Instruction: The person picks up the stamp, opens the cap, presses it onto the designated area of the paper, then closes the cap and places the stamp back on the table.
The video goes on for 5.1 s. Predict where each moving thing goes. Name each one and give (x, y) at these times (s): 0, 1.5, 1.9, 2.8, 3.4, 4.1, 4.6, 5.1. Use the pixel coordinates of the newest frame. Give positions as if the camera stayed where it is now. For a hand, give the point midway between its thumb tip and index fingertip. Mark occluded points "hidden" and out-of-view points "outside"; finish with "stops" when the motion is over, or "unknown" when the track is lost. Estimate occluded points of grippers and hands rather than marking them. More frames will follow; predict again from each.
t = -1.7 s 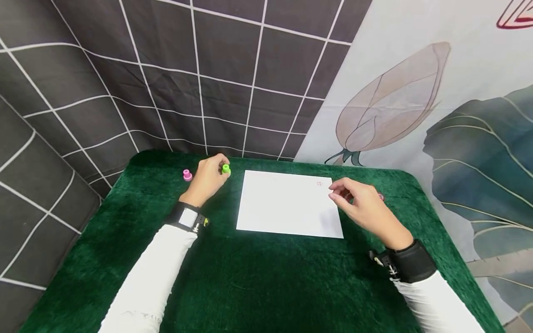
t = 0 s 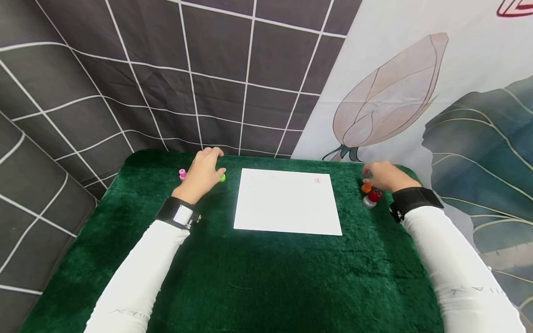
orange stamp: (366, 188) (363, 166) (349, 162) (312, 184) (299, 194) (297, 194) (312, 188) (310, 183)
orange stamp cap: hidden (357, 170) (342, 163) (303, 184) (289, 193) (287, 193) (262, 181) (249, 177)
left hand: (226, 162) (235, 168) (238, 165) (283, 183) (294, 195) (291, 194) (269, 183) (255, 179)
right hand: (367, 178) (364, 168) (353, 163) (315, 187) (301, 197) (299, 197) (314, 191) (313, 185)

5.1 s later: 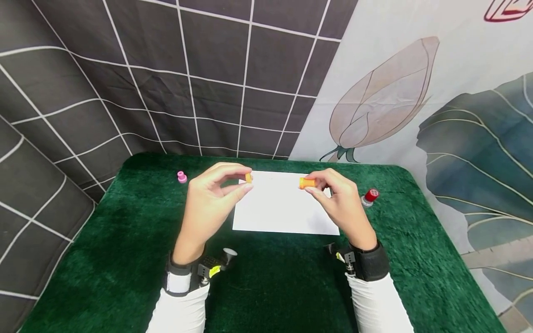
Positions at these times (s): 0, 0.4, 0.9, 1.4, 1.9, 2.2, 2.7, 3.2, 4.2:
orange stamp: (307, 183) (300, 180) (296, 181) (294, 183) (292, 186) (292, 185) (292, 185) (292, 186) (303, 176)
orange stamp cap: (248, 178) (239, 176) (238, 177) (236, 177) (236, 176) (236, 177) (239, 177) (241, 177) (252, 180)
left hand: (254, 179) (245, 178) (243, 179) (242, 178) (242, 177) (242, 178) (244, 179) (246, 179) (259, 182)
right hand: (310, 185) (302, 182) (298, 182) (295, 185) (295, 187) (294, 186) (294, 186) (294, 188) (303, 179)

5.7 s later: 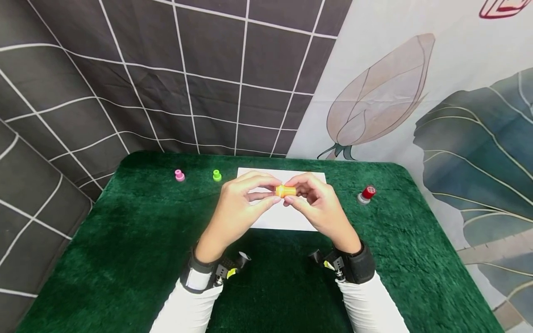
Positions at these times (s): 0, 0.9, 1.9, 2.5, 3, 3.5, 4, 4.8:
orange stamp: (288, 191) (279, 195) (201, 179) (170, 197) (171, 201) stops
orange stamp cap: (279, 191) (270, 197) (199, 182) hidden hidden hidden hidden (174, 207)
left hand: (283, 193) (285, 195) (206, 181) (177, 197) (177, 202) (178, 190) (203, 187) (253, 202)
right hand: (290, 194) (282, 197) (310, 182) (326, 174) (348, 173) (363, 174) (367, 183) (368, 194)

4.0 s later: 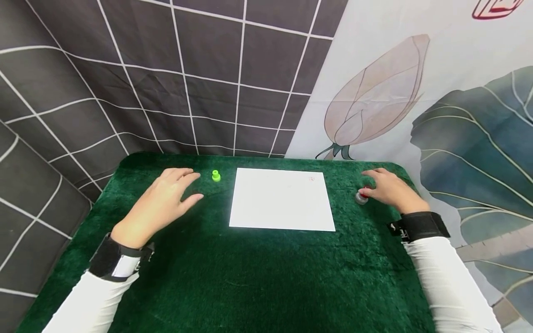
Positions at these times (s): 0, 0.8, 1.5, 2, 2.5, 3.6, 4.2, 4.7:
red and gray stamp: (363, 194) (364, 192) (340, 182) (312, 180) (302, 184) (299, 185) (301, 184) (320, 173)
gray stamp cap: (361, 199) (357, 197) (327, 183) (296, 182) (284, 186) (281, 185) (282, 184) (259, 171)
left hand: (202, 187) (251, 201) (256, 177) (282, 180) (290, 187) (288, 186) (287, 185) (267, 174)
right hand: (365, 182) (365, 194) (341, 182) (314, 183) (303, 188) (301, 189) (302, 187) (320, 179)

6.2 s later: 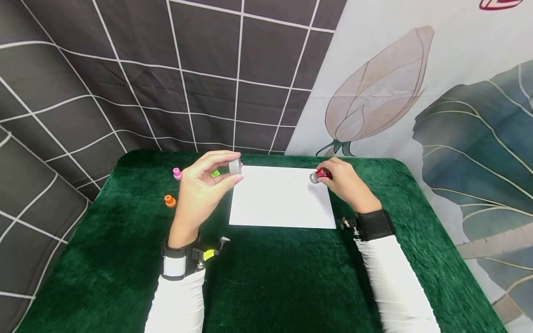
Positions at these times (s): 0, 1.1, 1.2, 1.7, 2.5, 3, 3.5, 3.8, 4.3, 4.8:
red and gray stamp: (320, 175) (316, 179) (316, 179) (315, 179) (314, 180) (313, 181) (314, 180) (320, 172) (317, 168) (302, 178)
gray stamp cap: (235, 166) (238, 168) (238, 168) (242, 169) (244, 170) (244, 170) (241, 170) (243, 169) (250, 172) (266, 178)
left hand: (242, 167) (246, 168) (246, 169) (250, 169) (252, 171) (253, 171) (250, 170) (251, 171) (258, 173) (273, 178)
right hand: (322, 176) (317, 179) (317, 179) (317, 180) (316, 182) (316, 183) (318, 180) (323, 172) (320, 170) (307, 181)

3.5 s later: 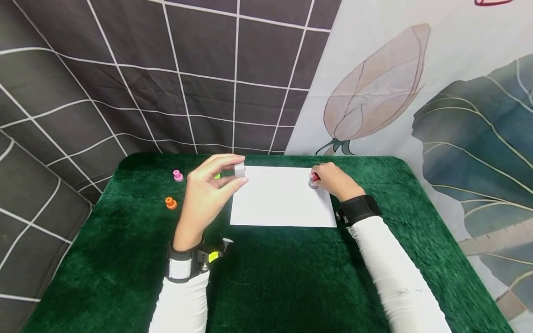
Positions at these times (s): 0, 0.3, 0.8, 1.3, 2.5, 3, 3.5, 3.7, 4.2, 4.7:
red and gray stamp: (314, 179) (320, 172) (315, 167) (300, 177) (293, 183) (293, 184) (288, 185) (283, 186) (244, 180) hidden
gray stamp cap: (239, 170) (241, 170) (248, 172) (264, 178) (274, 183) (274, 184) (274, 188) (271, 189) (234, 186) hidden
left hand: (248, 170) (249, 171) (256, 173) (271, 178) (284, 185) (284, 184) (285, 186) (280, 187) (247, 183) unknown
right hand: (317, 180) (323, 171) (319, 169) (305, 180) (293, 185) (292, 184) (289, 186) (284, 187) (283, 187) unknown

